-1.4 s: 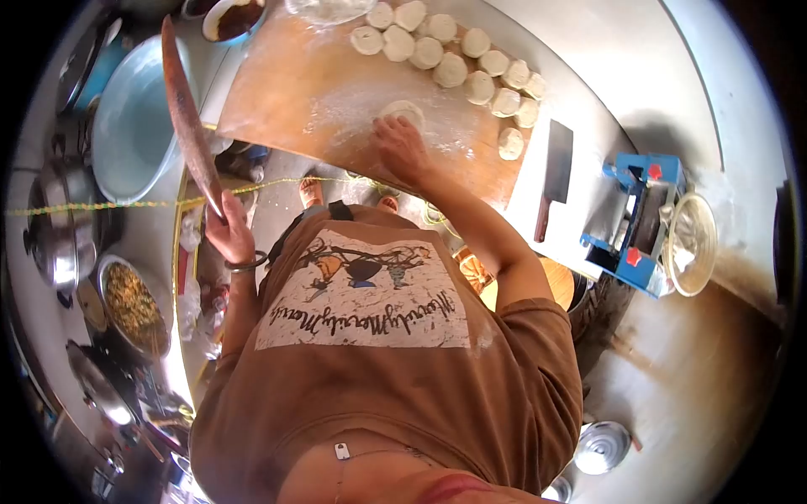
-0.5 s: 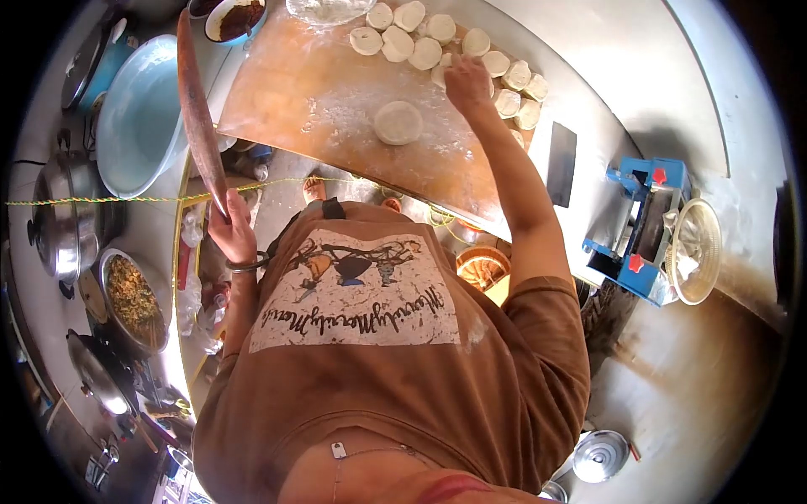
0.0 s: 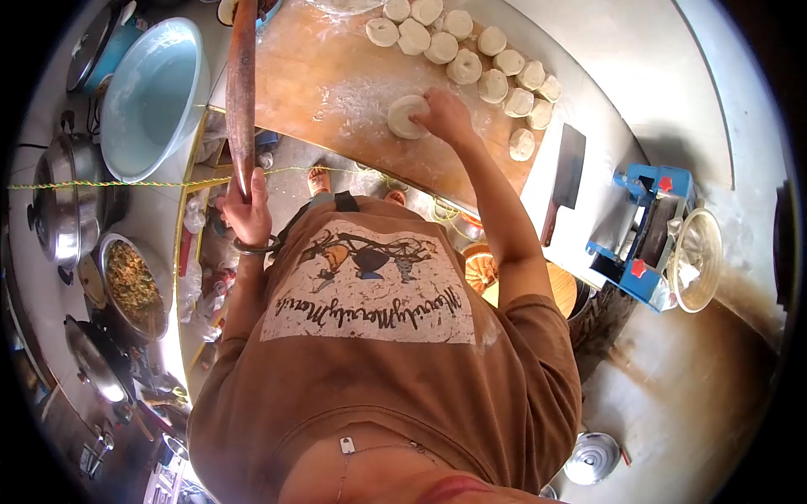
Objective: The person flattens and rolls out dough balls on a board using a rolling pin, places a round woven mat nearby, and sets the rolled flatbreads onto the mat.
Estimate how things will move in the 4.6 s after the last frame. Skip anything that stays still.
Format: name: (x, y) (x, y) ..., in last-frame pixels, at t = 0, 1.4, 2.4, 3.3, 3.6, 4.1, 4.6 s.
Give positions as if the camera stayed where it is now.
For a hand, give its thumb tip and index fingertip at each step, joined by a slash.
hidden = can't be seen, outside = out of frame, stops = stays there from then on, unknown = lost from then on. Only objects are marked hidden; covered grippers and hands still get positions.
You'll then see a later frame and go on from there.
tapered wooden rolling pin: (241, 101) (404, 96) (389, 124) (394, 94) (393, 100) (396, 91) (405, 132)
left hand: (258, 170)/(257, 170) (376, 79)/(355, 46) (355, 148)/(345, 102) (365, 121)/(346, 75) (359, 122)/(337, 80) (365, 107)/(351, 62) (371, 161)/(358, 113)
right hand: (415, 116)/(425, 102) (424, 128)/(453, 96) (426, 158)/(441, 118) (436, 115)/(449, 77) (433, 106)/(446, 67) (433, 104)/(449, 63) (445, 165)/(459, 120)

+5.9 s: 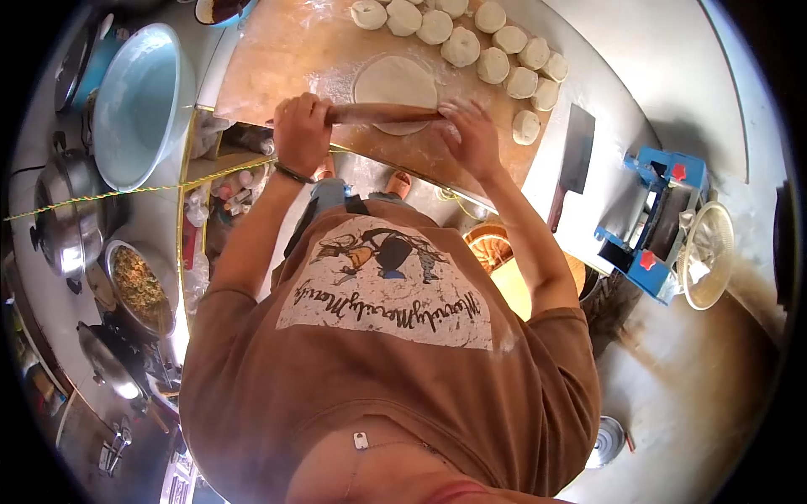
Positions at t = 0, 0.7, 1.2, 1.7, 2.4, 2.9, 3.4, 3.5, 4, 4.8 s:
tapered wooden rolling pin: (378, 113) (406, 115) (398, 116) (379, 122) (290, 58) (267, 55) (334, 44) stops
round piece of dough: (396, 93) (420, 98) (419, 100) stops
round woven straw mat: (521, 285) (521, 285) (521, 285) (521, 285) (545, 298) (532, 286) (541, 319) (540, 332) (507, 357) hidden
left hand: (329, 119)/(328, 98) (361, 129)/(358, 106) (368, 131)/(357, 85) (339, 123)/(339, 107) (265, 99)/(245, 85) (248, 109)/(210, 94) (159, 141)/(186, 137) (144, 155)/(168, 148) (183, 116)/(193, 111) (157, 197)/(176, 186)
right hand: (437, 131)/(441, 106) (455, 103)/(467, 93) (445, 160)/(464, 119) (446, 175)/(452, 151) (494, 285)/(485, 285) (484, 289)/(474, 278) (516, 328)/(520, 323) (513, 345)/(518, 341) (454, 429)/(460, 416) (449, 391)/(475, 375)

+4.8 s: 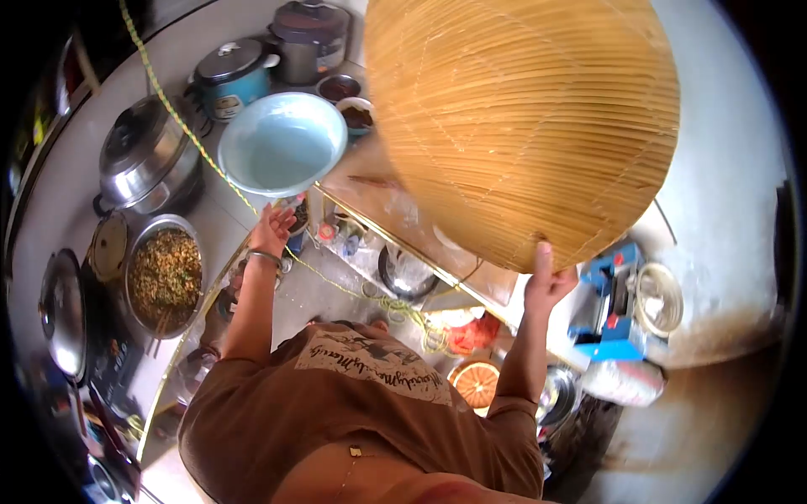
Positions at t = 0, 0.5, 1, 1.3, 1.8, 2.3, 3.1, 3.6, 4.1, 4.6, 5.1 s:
tapered wooden rolling pin: (378, 186) (378, 186) (378, 186) (378, 186) (378, 186) (378, 186) (378, 186) (378, 186) (378, 186) (395, 215) (348, 221)
round piece of dough: (451, 239) (451, 239) (451, 239) (451, 239) (451, 239) (449, 226) (469, 226) (424, 188) (332, 152) stops
round woven straw mat: (523, 113) (335, 172) (381, 102) (321, 146) (304, 154) (308, 159) stops
left hand: (267, 201)/(280, 209) (221, 254)/(252, 230) (252, 224)/(278, 227) (239, 213)/(263, 207) (266, 218)/(280, 223) (395, 249)/(395, 258) (438, 241)/(440, 252) (409, 182)/(410, 179) (338, 139)/(329, 122) (410, 199)/(413, 183) (389, 209)/(381, 194)
right hand: (538, 244)/(544, 235) (465, 210)/(459, 197) (492, 142)/(484, 143) (411, 162)/(405, 162) (374, 186)/(366, 193) (465, 224)/(480, 223) (487, 222)/(489, 225) (445, 172)/(447, 179) (443, 186)/(447, 184) (441, 166)/(442, 156) (440, 181)/(445, 165)

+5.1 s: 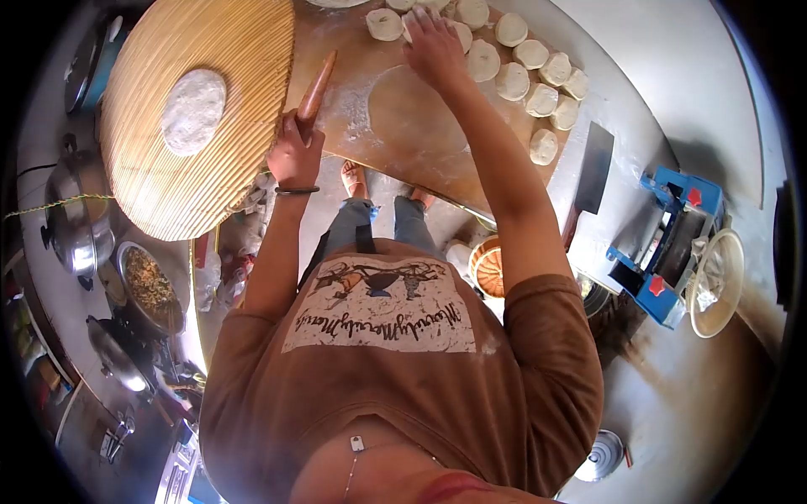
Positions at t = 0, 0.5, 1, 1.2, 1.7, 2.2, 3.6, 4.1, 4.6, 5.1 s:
tapered wooden rolling pin: (309, 111) (292, 124) (319, 129) (328, 129) (329, 129) (328, 131) (330, 132) (387, 118) (442, 106) (453, 121)
round piece of dough: (416, 26) (337, 89) (464, 138) (461, 128) (460, 133) (468, 139) (448, 141) (452, 136) (453, 124) (454, 130)
left hand: (315, 128)/(295, 112) (301, 148)/(279, 137) (322, 149)/(306, 135) (331, 150)/(319, 132) (333, 150)/(321, 133) (330, 149)/(317, 134) (331, 152)/(319, 136) (373, 139)/(376, 114) (427, 83)/(401, 40) (435, 106)/(427, 63)
right hand: (404, 46)/(405, 19) (326, 116)/(323, 105) (454, 149)/(475, 117) (449, 143)/(471, 110) (463, 135)/(473, 106) (460, 153)/(477, 131) (436, 151)/(452, 114) (440, 163)/(445, 135) (459, 145)/(492, 106) (473, 157)/(502, 116)

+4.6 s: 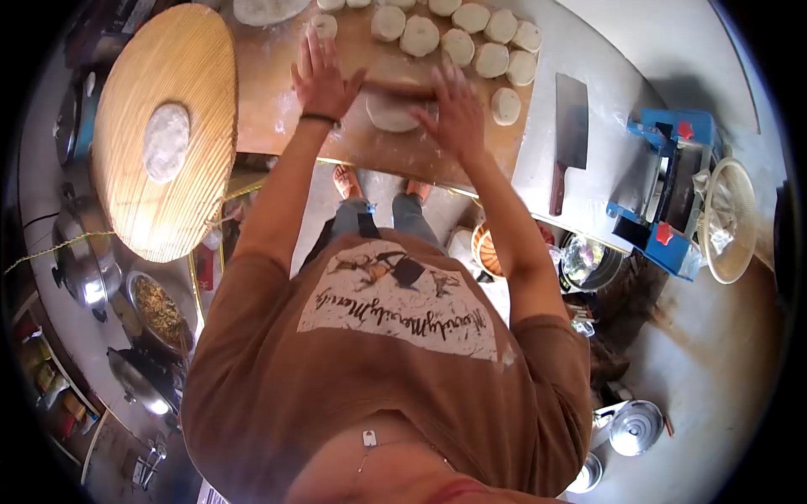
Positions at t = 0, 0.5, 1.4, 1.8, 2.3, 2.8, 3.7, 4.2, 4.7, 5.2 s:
tapered wooden rolling pin: (386, 87) (401, 99) (387, 139) (386, 137) (369, 99) (395, 133) (378, 106) (389, 156) (383, 166) (370, 183)
round piece of dough: (397, 101) (401, 107) (395, 109) (394, 108) (392, 112) (398, 113) (395, 114) (401, 119) (397, 126) (380, 107)
left hand: (367, 69)/(333, 36) (381, 89)/(363, 51) (350, 156)/(343, 115) (358, 171)/(337, 125) (347, 137)/(323, 95) (379, 191)/(357, 137) (353, 131)/(332, 88) (357, 179)/(346, 135) (340, 172)/(340, 149) (338, 185)/(337, 170)
right hand: (412, 122)/(435, 75) (430, 130)/(449, 83) (421, 171)/(432, 125) (427, 166)/(433, 121) (409, 114)/(412, 65) (439, 150)/(442, 105) (415, 111)/(419, 63) (432, 195)/(441, 149) (437, 193)/(440, 163) (378, 84)/(388, 71)

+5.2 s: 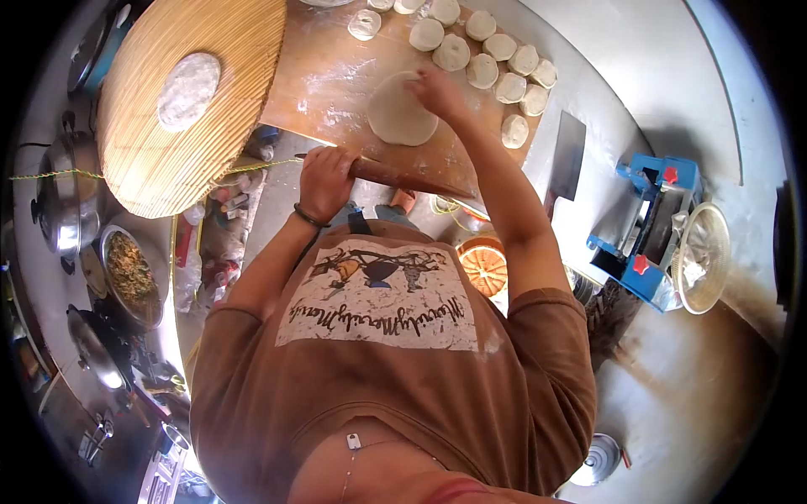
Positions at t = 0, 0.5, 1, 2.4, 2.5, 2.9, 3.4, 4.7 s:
tapered wooden rolling pin: (385, 175) (414, 120) (406, 112) (402, 150) (393, 127) (395, 114) (395, 149) (344, 171)
round piece of dough: (403, 108) (419, 114) (418, 116) (423, 124) (417, 122) (418, 124) (421, 126) (203, 25)
left hand: (352, 172)/(356, 156) (393, 117)/(381, 82) (374, 107)/(364, 68) (363, 168)/(347, 128) (349, 131)/(328, 98) (356, 123)/(339, 85) (353, 166)/(342, 124) (311, 168)/(310, 156)
right hand: (405, 87)/(416, 77) (440, 127)/(452, 93) (438, 126)/(454, 86) (449, 177)/(460, 137) (434, 140)/(440, 101) (435, 132)/(447, 94) (441, 188)/(453, 144) outside

